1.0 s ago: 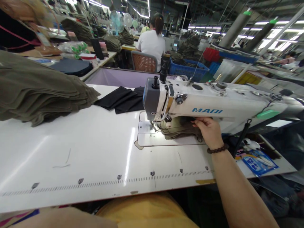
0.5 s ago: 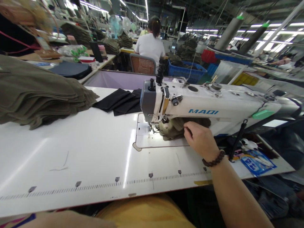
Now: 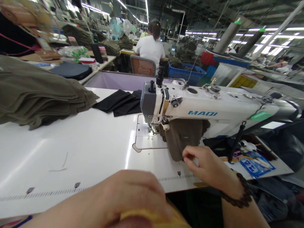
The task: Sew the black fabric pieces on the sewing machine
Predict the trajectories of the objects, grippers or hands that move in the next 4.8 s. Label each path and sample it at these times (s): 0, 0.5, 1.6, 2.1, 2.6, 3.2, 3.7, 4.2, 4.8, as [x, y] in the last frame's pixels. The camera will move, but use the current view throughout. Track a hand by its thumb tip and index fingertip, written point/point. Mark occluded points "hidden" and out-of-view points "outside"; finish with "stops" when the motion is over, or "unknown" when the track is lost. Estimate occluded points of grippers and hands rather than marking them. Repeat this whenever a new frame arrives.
olive and black fabric piece: [184, 138] [183, 170] [120, 179] [123, 165] [126, 158] [126, 158] [124, 162] stops
left hand: [150, 196]/[166, 184] [168, 177]/[175, 174] [83, 187]/[99, 185] [93, 176]/[107, 170] [96, 165]/[106, 164] [94, 168]/[104, 155] [99, 165]/[105, 158] [99, 163]/[102, 154] [101, 161]/[103, 154]
right hand: [189, 156]/[186, 160] [185, 186]/[186, 194] [154, 170]/[146, 171] [152, 167]/[151, 152] [148, 171]/[156, 144] [153, 160]/[148, 159] [151, 160]/[147, 160] [151, 160]/[148, 156] [150, 159]/[148, 154]

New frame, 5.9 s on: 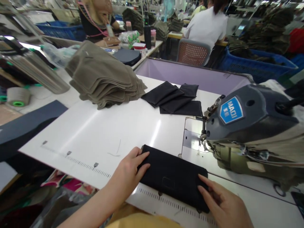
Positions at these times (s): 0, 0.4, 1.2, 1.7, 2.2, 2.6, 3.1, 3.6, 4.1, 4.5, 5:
olive and black fabric piece: [173, 177] [174, 177] [172, 175] [169, 172] [168, 172] [170, 172] [187, 144] [193, 139] [193, 137] [193, 136] [194, 133]
left hand: [146, 162]/[150, 153] [146, 161]/[150, 153] [161, 169]/[166, 158] [175, 184]/[173, 161] [160, 174]/[159, 148] [164, 186]/[165, 167] [193, 151]/[192, 143] [196, 146]/[197, 140] [195, 144]/[197, 139] [195, 144]/[195, 139] [198, 152]/[199, 150]
right hand: [200, 188]/[197, 177] [201, 189]/[198, 177] [190, 182]/[181, 171] [169, 189]/[171, 166] [172, 185]/[169, 166] [175, 185]/[174, 167] [201, 175]/[196, 169] [203, 164]/[202, 154] [202, 162]/[201, 152] [202, 161]/[200, 151] [203, 166]/[201, 158]

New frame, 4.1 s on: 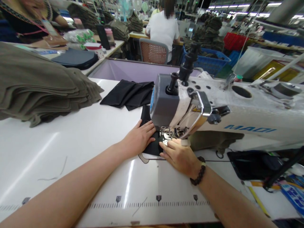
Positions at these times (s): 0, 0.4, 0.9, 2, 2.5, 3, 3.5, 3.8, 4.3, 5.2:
olive and black fabric piece: [152, 132] [152, 132] [151, 128] [147, 112] [146, 112] [130, 149] [130, 147] [131, 139] [134, 128] [117, 124]
left hand: [154, 138]/[157, 133] [154, 138]/[155, 134] [156, 145]/[158, 144] [156, 139]/[157, 140] [156, 138]/[155, 141] [158, 164]/[158, 160] [154, 161]/[158, 159] [155, 152]/[160, 150] [154, 140]/[160, 138] [113, 123]/[117, 105]
right hand: [161, 153]/[160, 144] [160, 153]/[160, 144] [160, 157]/[160, 150] [161, 149]/[161, 141] [162, 149]/[161, 141] [162, 161]/[164, 159] [160, 163]/[164, 160] [161, 154]/[162, 151] [162, 149]/[161, 140] [162, 150]/[161, 142]

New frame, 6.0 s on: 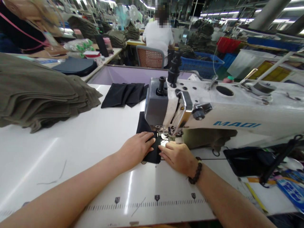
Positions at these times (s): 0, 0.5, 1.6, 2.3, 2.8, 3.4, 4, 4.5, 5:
olive and black fabric piece: [149, 137] [149, 134] [145, 130] [144, 120] [130, 129] [129, 148] [130, 135] [130, 129] [133, 110]
right hand: [161, 153]/[160, 150] [161, 150]/[159, 144] [158, 157]/[160, 158] [160, 147]/[157, 142] [161, 148]/[158, 144] [159, 163]/[162, 164] [159, 152]/[158, 147] [159, 151]/[157, 144] [161, 150]/[158, 145]

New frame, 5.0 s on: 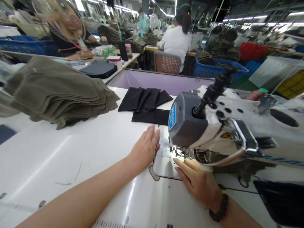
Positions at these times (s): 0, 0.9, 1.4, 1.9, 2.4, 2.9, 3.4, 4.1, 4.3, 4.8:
olive and black fabric piece: [235, 167] [232, 166] [258, 185] outside outside [151, 208] [157, 199] [151, 197] [150, 197] [149, 193]
left hand: [157, 145]/[161, 135] [149, 200]/[161, 187] [170, 220]/[189, 204] [135, 211]/[150, 217] outside [114, 204]/[130, 191] [117, 195]/[131, 187] [123, 194]/[129, 177] [124, 193]/[127, 174] [122, 192]/[127, 173]
right hand: [178, 168]/[173, 161] [216, 165]/[215, 174] outside outside outside outside/[178, 222] [187, 220]/[195, 180] [184, 210]/[181, 197] [185, 206]/[181, 198] [184, 200]/[180, 192]

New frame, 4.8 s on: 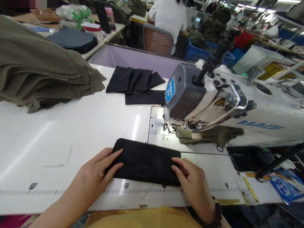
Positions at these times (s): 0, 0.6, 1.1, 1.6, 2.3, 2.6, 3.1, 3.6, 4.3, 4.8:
olive and black fabric piece: [146, 162] [146, 161] [145, 162] [148, 165] [147, 165] [145, 164] [145, 161] [146, 161] [152, 130] [157, 126]
left hand: [120, 165]/[123, 150] [121, 163]/[124, 149] [122, 161]/[124, 150] [118, 161]/[123, 150] [122, 156]/[123, 150] [123, 156]/[133, 152] [145, 166]/[145, 149] [133, 163]/[133, 136] [157, 134]/[158, 123] [163, 134]/[162, 128]
right hand: [176, 165]/[171, 161] [176, 164]/[171, 159] [175, 164]/[171, 159] [173, 166]/[172, 160] [175, 165]/[166, 155] [166, 166]/[155, 162] [142, 176]/[146, 153] [145, 174]/[146, 152] [164, 162]/[161, 155] [170, 146]/[167, 140]

